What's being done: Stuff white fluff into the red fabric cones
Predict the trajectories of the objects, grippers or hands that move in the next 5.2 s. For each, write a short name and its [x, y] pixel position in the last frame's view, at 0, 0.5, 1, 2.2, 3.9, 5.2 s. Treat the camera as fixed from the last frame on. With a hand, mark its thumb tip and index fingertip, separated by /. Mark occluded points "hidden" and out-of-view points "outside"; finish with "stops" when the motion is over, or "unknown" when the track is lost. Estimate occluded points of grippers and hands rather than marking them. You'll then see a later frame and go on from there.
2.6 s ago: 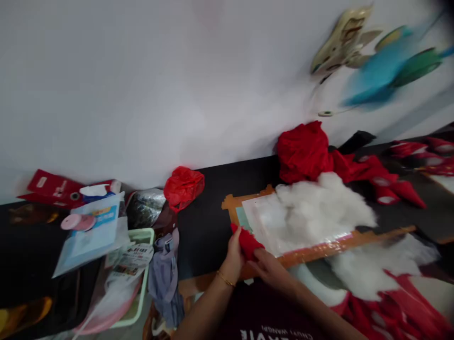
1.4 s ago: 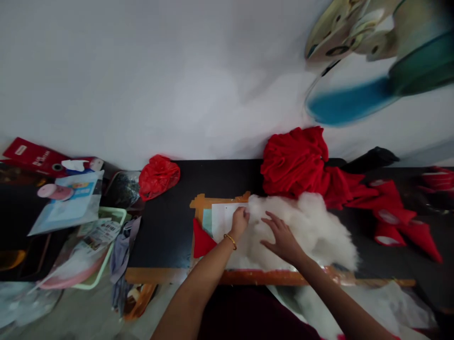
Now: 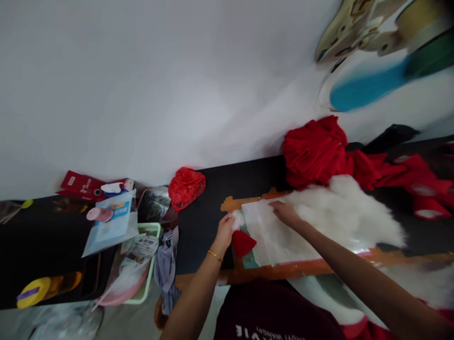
handful of white fluff: [237, 219] [251, 214] [249, 217] [251, 216] [254, 225] [253, 219]
left hand: [237, 215]/[236, 217] [250, 215]/[248, 215] [249, 218]/[247, 216] [253, 218]/[250, 215] [258, 219]/[254, 218] [258, 216]/[255, 213]

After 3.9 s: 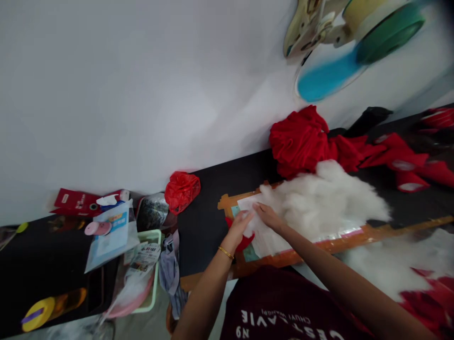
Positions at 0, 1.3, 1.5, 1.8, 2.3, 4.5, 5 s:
handful of white fluff: [250, 219] [248, 213] [248, 214] [249, 213] [234, 216] [252, 216] [253, 218]
left hand: [252, 212]/[249, 212] [252, 210]/[249, 208] [251, 209]/[250, 208] [252, 211]/[252, 209] [239, 212]/[235, 209] [249, 210]/[247, 208] [248, 203]/[253, 206]
right hand: [255, 204]/[254, 211] [256, 219]/[254, 199] [257, 219]/[252, 205] [263, 217]/[255, 214] [274, 205]/[268, 197] [263, 208]/[262, 206] [257, 211]/[254, 206]

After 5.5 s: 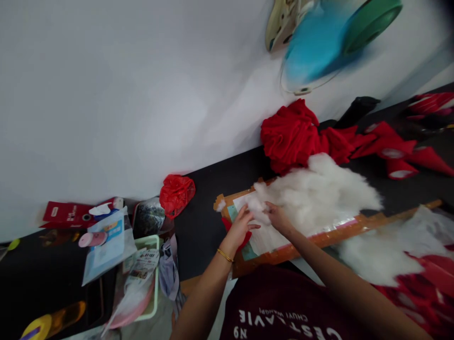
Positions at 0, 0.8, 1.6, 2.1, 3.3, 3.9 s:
left hand: [254, 213]/[251, 205] [252, 213]/[251, 211] [254, 218]/[255, 214] [244, 209]/[245, 208] [247, 214]/[247, 211] [252, 217]/[249, 214]
right hand: [260, 212]/[256, 210] [259, 216]/[256, 213] [261, 213]/[258, 210] [268, 204]/[266, 205] [265, 214]/[263, 213] [267, 215]/[265, 213]

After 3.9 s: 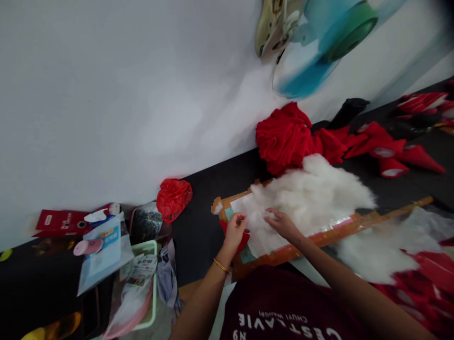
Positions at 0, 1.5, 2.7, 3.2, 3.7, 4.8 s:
red fabric cone: [240, 240] [235, 235] [243, 226] [246, 225] [236, 223] [235, 230]
handful of white fluff: [258, 219] [267, 226] hidden hidden hidden hidden
left hand: [249, 220]/[246, 216] [242, 253]/[240, 239] [255, 234]/[258, 233] [235, 225]/[217, 214] [232, 217]/[226, 209] [226, 220]/[228, 216]
right hand: [264, 217]/[263, 216] [269, 225]/[267, 226] [250, 234]/[252, 237] [248, 226]/[241, 227] [238, 235]/[233, 223] [243, 242]/[235, 235]

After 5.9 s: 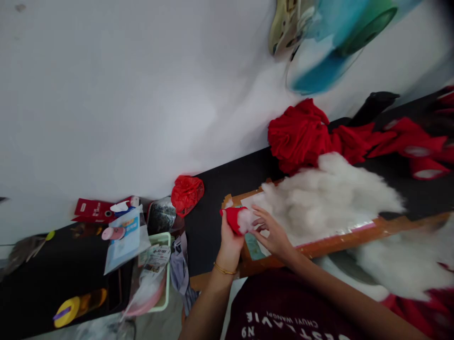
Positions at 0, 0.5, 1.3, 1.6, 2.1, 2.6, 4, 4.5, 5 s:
red fabric cone: [235, 219] [243, 217] [250, 215] [243, 214] [250, 215] [254, 219] [253, 215] [253, 214] [246, 212]
handful of white fluff: [246, 220] [249, 221] [257, 220] [254, 220] hidden hidden hidden hidden [253, 214]
left hand: [226, 208]/[236, 208] [235, 208]/[246, 209] [242, 207]/[250, 209] [242, 205]/[244, 204] [242, 205]/[250, 202] [244, 212]/[253, 211] [256, 212]/[255, 210] [255, 211]/[253, 206] [241, 206]/[251, 206]
right hand: [255, 229]/[251, 215] [250, 229]/[241, 225] [258, 225]/[253, 228] [262, 225]/[253, 219] [256, 229]/[260, 233] [250, 222]/[248, 218] [260, 224]/[257, 229] [259, 234]/[252, 228] [260, 228]/[248, 217]

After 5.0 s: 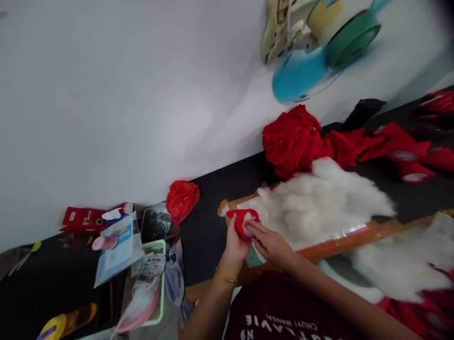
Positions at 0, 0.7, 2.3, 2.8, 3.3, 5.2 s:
red fabric cone: [243, 220] [253, 221] [256, 236] [255, 230] [240, 225] [241, 227]
left hand: [237, 214]/[248, 214] [250, 218]/[254, 215] [257, 226]/[252, 221] [259, 224]/[254, 218] [230, 213]/[236, 213] [233, 213]/[240, 216]
right hand: [256, 237]/[245, 225] [264, 238]/[259, 236] [258, 254]/[246, 242] [258, 249]/[247, 238] [257, 246]/[246, 238] [249, 240]/[240, 235]

